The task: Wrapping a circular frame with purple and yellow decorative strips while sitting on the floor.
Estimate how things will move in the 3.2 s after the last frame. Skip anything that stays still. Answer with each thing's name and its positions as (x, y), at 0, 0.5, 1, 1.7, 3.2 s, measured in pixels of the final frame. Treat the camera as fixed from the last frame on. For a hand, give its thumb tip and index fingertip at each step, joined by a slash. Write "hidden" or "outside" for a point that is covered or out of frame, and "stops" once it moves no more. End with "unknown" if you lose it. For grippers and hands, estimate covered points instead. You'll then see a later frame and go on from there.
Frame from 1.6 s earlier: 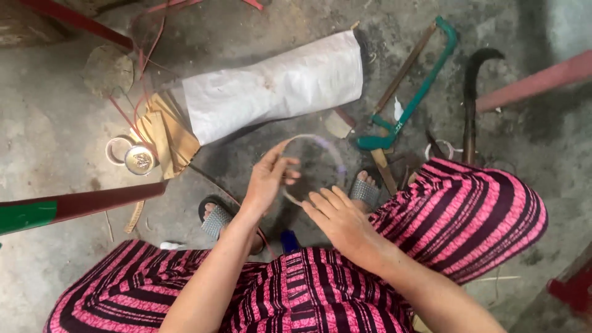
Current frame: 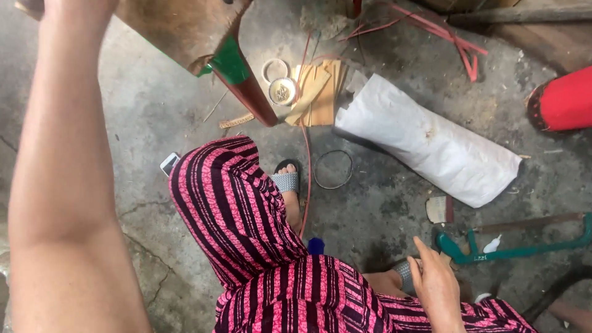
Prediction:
small round tin of nails: (283, 92) (280, 92) (277, 92) (277, 76) (518, 200)
right hand: (409, 260)/(415, 236) (406, 258)/(412, 236) (401, 251)/(407, 232) (400, 246)/(406, 228) (517, 211)/(524, 216)

